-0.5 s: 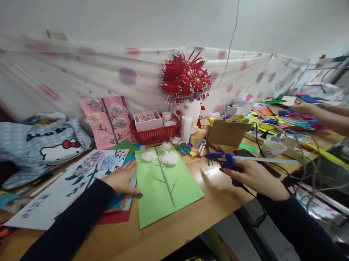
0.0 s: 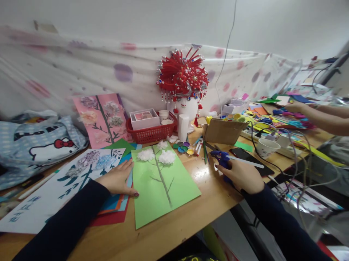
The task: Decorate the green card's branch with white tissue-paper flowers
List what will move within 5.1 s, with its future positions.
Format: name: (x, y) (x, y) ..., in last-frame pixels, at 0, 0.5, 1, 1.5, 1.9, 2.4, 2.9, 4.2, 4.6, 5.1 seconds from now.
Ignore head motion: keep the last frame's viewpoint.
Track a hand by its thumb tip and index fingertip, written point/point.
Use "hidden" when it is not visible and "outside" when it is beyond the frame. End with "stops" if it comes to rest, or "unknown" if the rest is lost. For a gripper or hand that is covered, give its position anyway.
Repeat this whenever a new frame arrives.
pale pink tweezers: hidden hidden (120, 171) (118, 170) (134, 168) (153, 156) (148, 160) (149, 169) (147, 170) (144, 167)
small white tissue square: hidden hidden (113, 192) (113, 192) (113, 192) (113, 192) (113, 189) (138, 174) stops
left hand: (137, 195)/(134, 163) (135, 194)/(133, 163) (118, 173)/(116, 172) (120, 169)/(115, 174) (137, 164)/(133, 168) (105, 194)/(114, 182) (111, 184)/(115, 183) (136, 171)/(136, 177) stops
right hand: (216, 163)/(225, 172) (207, 210)/(222, 212) unknown

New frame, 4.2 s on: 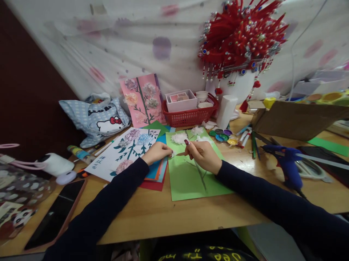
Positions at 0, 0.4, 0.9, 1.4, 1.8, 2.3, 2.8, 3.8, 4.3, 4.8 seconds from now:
pale pink tweezers: (187, 153) (185, 154) (182, 150) (181, 151) (181, 150) (211, 141) (261, 114) (285, 102) (229, 120) (202, 132)
small stack of white tissue squares: hidden hidden hidden hidden hidden (210, 125) (210, 125) (218, 113) (151, 138) (150, 148)
left hand: (172, 153)/(171, 158) (171, 153)/(171, 158) (172, 154)/(172, 158) (172, 154)/(172, 158) (172, 154)/(172, 158) (166, 142)/(168, 144) (196, 124)/(202, 123) (215, 116)/(218, 116) (147, 141)/(152, 137) (149, 155)/(150, 155)
right hand: (186, 142)/(186, 156) (184, 145)/(184, 157) (179, 140)/(182, 154) (177, 138)/(181, 154) (175, 138)/(181, 154) (227, 125)/(215, 142) (265, 114)/(263, 116) (285, 114)/(287, 114) (235, 125)/(231, 127) (210, 142)/(204, 139)

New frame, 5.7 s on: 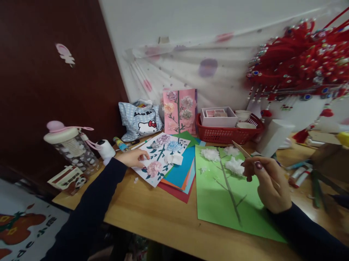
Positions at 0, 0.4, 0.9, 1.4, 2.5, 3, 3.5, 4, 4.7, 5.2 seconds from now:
pale pink tweezers: (245, 153) (243, 154) (241, 158) (240, 160) (229, 158) (194, 149) (191, 154) stops
small white tissue square: hidden (152, 155) (178, 162) (181, 169) (180, 159) (182, 154) (178, 158) (177, 157) (179, 159) (174, 158)
left hand: (144, 165)/(148, 157) (156, 159)/(155, 155) (176, 171)/(181, 164) (179, 171)/(180, 173) (180, 160)/(178, 161) (180, 157)/(175, 156) (177, 162)/(174, 151) (175, 152)/(174, 154) (173, 164)/(171, 165) (173, 161)/(168, 161)
right hand: (255, 165)/(246, 162) (253, 168)/(244, 163) (251, 170)/(242, 167) (249, 175)/(237, 173) (229, 168)/(223, 174) (187, 160)/(191, 159) (184, 162)/(187, 161) (183, 160)/(189, 159) (187, 161)/(191, 162) (179, 164)/(187, 164)

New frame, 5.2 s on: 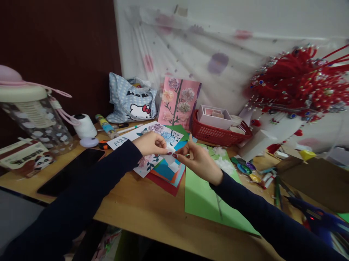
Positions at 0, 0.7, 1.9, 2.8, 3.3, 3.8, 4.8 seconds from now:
pale pink tweezers: (191, 147) (193, 150) (273, 168) (284, 168) (280, 169) (266, 168) hidden
small white tissue square: (171, 149) (173, 155) (238, 172) (251, 174) (246, 176) (234, 171) (246, 170)
left hand: (169, 153)/(163, 152) (169, 150)/(163, 146) (233, 172)/(222, 171) (250, 177)/(233, 172) (246, 186)/(230, 176) (233, 175)/(225, 172) (243, 168)/(233, 159)
right hand: (176, 157)/(185, 158) (180, 156)/(191, 155) (256, 175)/(265, 181) (270, 182)/(274, 185) (263, 185)/(270, 186) (241, 177)/(252, 180) (268, 175)/(251, 170)

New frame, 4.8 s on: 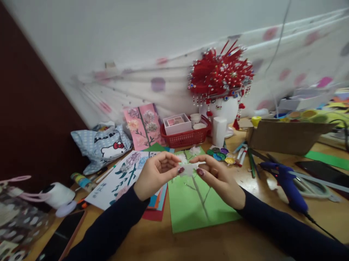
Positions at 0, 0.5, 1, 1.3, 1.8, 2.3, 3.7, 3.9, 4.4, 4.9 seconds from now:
pale pink tweezers: hidden hidden hidden hidden hidden hidden (177, 180) (178, 180) (193, 174) (196, 180)
small white tissue square: (188, 169) (193, 168) (193, 169) (194, 176) (183, 167) (172, 174) (171, 184) (171, 183) (173, 179) (173, 179)
small white tissue square: hidden hidden hidden hidden (194, 174) (187, 220) (187, 228) stops
left hand: (184, 170)/(179, 164) (190, 159)/(191, 162) (191, 172)/(191, 170) (192, 174)/(191, 175) (183, 164)/(180, 166) (171, 175)/(167, 174) (172, 197)/(172, 165) (172, 198)/(172, 166) (181, 211)/(174, 204) (184, 208)/(179, 207)
right hand: (199, 168)/(194, 166) (199, 170)/(198, 170) (199, 171)/(197, 170) (196, 179)/(194, 172) (195, 179)/(200, 180) (187, 225)/(186, 213) (177, 175)/(182, 184) (176, 174)/(180, 183) (198, 157)/(193, 174) (203, 161)/(198, 181)

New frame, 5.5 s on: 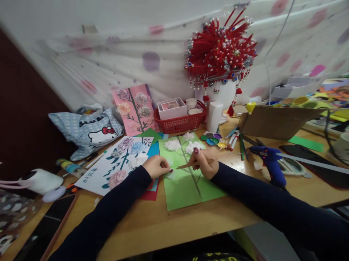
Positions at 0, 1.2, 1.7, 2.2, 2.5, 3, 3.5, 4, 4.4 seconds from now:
pale pink tweezers: (189, 165) (176, 165) (179, 163) (184, 156) (183, 148) (182, 146) (189, 142) (193, 137) (193, 139)
small white tissue square: (170, 172) (167, 165) (167, 163) hidden hidden hidden hidden hidden hidden
small white tissue square: (131, 186) (131, 186) (131, 186) (131, 186) (130, 186) (159, 158) (188, 150) (190, 153) (191, 151)
left hand: (172, 169)/(168, 171) (169, 179)/(163, 154) (167, 179)/(163, 154) (148, 168)/(151, 163) (134, 179)/(136, 175) (156, 157)/(154, 156) (189, 151)/(179, 150) (188, 150)/(183, 150) (190, 153)/(183, 154)
right hand: (195, 150)/(189, 167) (174, 162)/(179, 171) (182, 154)/(179, 165) (194, 146)/(186, 157) (188, 150)/(183, 151) (187, 151)/(181, 158) (193, 148)/(191, 156) (197, 151)/(197, 156) (198, 155)/(195, 158)

